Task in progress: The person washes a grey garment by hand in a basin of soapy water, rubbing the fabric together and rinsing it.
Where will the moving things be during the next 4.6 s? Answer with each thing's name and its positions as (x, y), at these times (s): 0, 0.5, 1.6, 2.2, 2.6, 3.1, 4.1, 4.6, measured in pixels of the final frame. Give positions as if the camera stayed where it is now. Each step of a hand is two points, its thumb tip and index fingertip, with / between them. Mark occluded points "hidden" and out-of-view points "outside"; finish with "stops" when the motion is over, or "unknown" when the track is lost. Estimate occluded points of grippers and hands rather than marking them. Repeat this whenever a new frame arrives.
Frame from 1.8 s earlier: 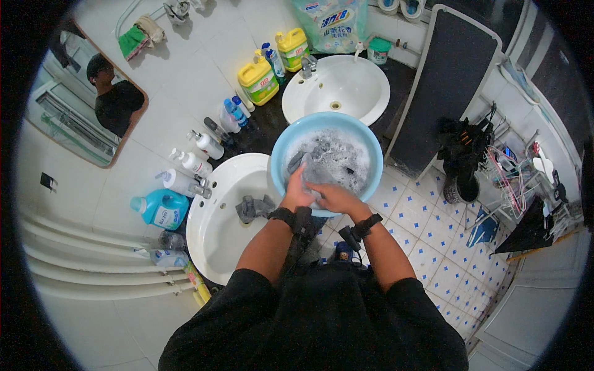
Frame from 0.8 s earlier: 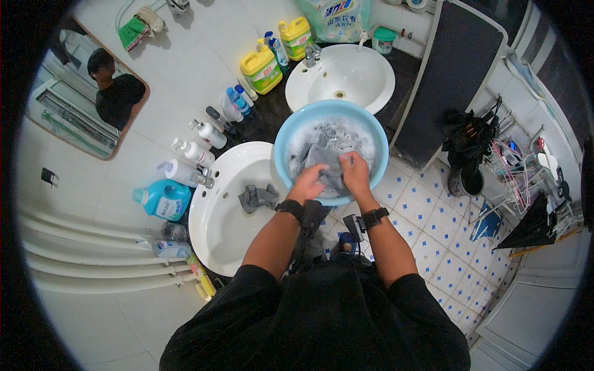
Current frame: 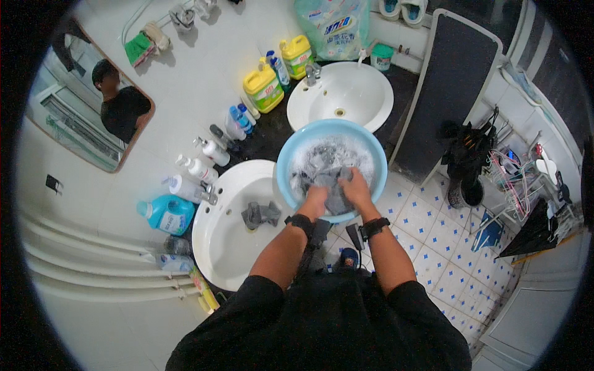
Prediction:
wet grey garment: (332, 186) (334, 189) (347, 178) (339, 183) (332, 183) stops
left hand: (330, 184)/(332, 186) (333, 191)/(329, 192) (329, 186)/(340, 176) (334, 193)/(338, 188) (344, 199)/(343, 187) (325, 210)/(322, 199) (314, 186)/(322, 177) (301, 176)/(321, 165)
right hand: (346, 179)/(352, 172) (342, 193)/(347, 186) (364, 176)/(360, 164) (352, 196)/(350, 183) (341, 189)/(344, 186) (344, 189)/(344, 189) (346, 187)/(339, 185) (361, 184)/(352, 182)

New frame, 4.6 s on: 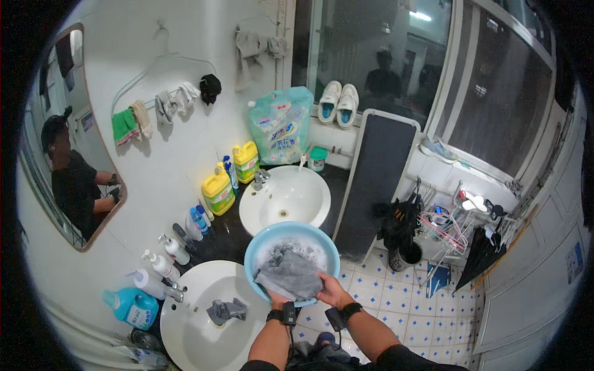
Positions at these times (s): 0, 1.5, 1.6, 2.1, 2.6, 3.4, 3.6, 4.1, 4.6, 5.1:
left hand: (266, 273)/(280, 262) (254, 277)/(271, 263) (255, 275)/(272, 264) (287, 270)/(296, 264) (289, 276)/(297, 266) (290, 275)/(300, 266) (290, 276)/(299, 264) (288, 275)/(299, 264) (289, 276)/(297, 265) (292, 277)/(300, 264)
right hand: (317, 272)/(308, 272) (323, 263)/(313, 265) (322, 263)/(314, 264) (297, 265)/(303, 265) (298, 269)/(301, 265) (300, 270)/(301, 263) (306, 262)/(306, 256) (304, 263)/(306, 257) (297, 273)/(297, 265) (310, 255)/(313, 250)

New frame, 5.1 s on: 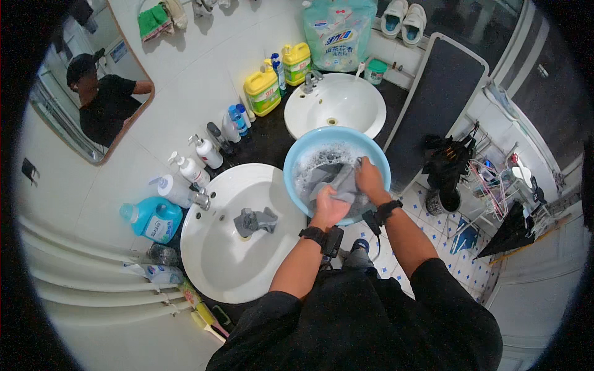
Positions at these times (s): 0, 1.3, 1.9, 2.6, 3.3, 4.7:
wet grey garment: (338, 181) (335, 184) (338, 182) (332, 185) (325, 185) (342, 183)
left hand: (334, 190)/(345, 176) (331, 188)/(343, 176) (331, 187)/(343, 176) (331, 191)/(342, 180) (329, 192)/(342, 181) (329, 177)/(339, 175)
right hand: (356, 168)/(360, 163) (349, 180)/(349, 171) (356, 184)/(357, 176) (342, 191)/(342, 178) (338, 192)/(338, 181) (357, 175)/(362, 170)

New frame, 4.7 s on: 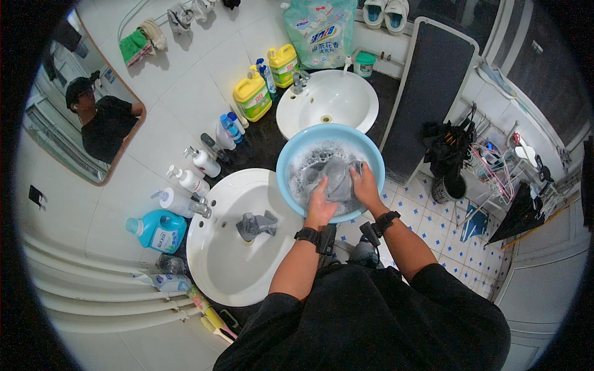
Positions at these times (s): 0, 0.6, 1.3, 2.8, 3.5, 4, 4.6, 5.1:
left hand: (323, 175)/(334, 171) (327, 196)/(327, 193) (334, 181)/(343, 178) (327, 177)/(335, 176) stops
right hand: (352, 170)/(357, 165) (354, 164)/(356, 159) (342, 189)/(336, 188) (339, 198)/(341, 186) stops

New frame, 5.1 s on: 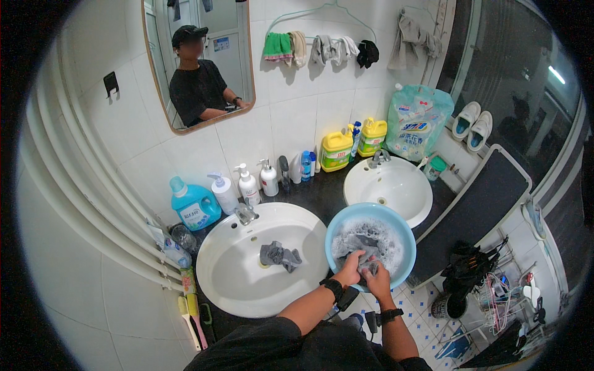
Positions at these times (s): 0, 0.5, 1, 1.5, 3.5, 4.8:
right hand: (366, 270)/(370, 263) (366, 270)/(371, 264) (375, 259)/(380, 248) (379, 259)/(387, 247) (370, 256)/(374, 248) (356, 267)/(363, 248)

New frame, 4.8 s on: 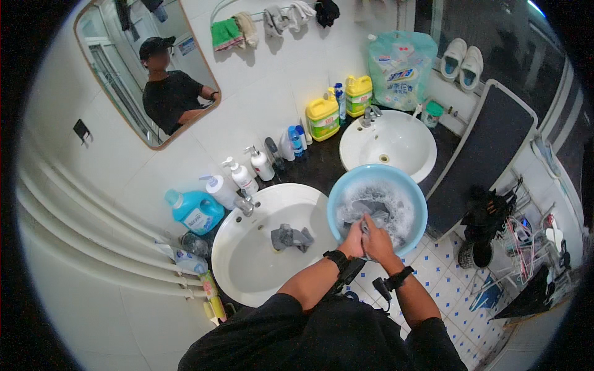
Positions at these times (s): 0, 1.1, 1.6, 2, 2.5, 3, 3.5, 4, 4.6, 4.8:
right hand: (369, 236)/(372, 214) (375, 235)/(386, 207) (367, 234)/(371, 211) (377, 229)/(386, 212) (376, 235)/(382, 214) (379, 224)/(389, 205) (374, 233)/(382, 207) (380, 230)/(389, 208) (383, 230)/(395, 211) (382, 229)/(396, 211)

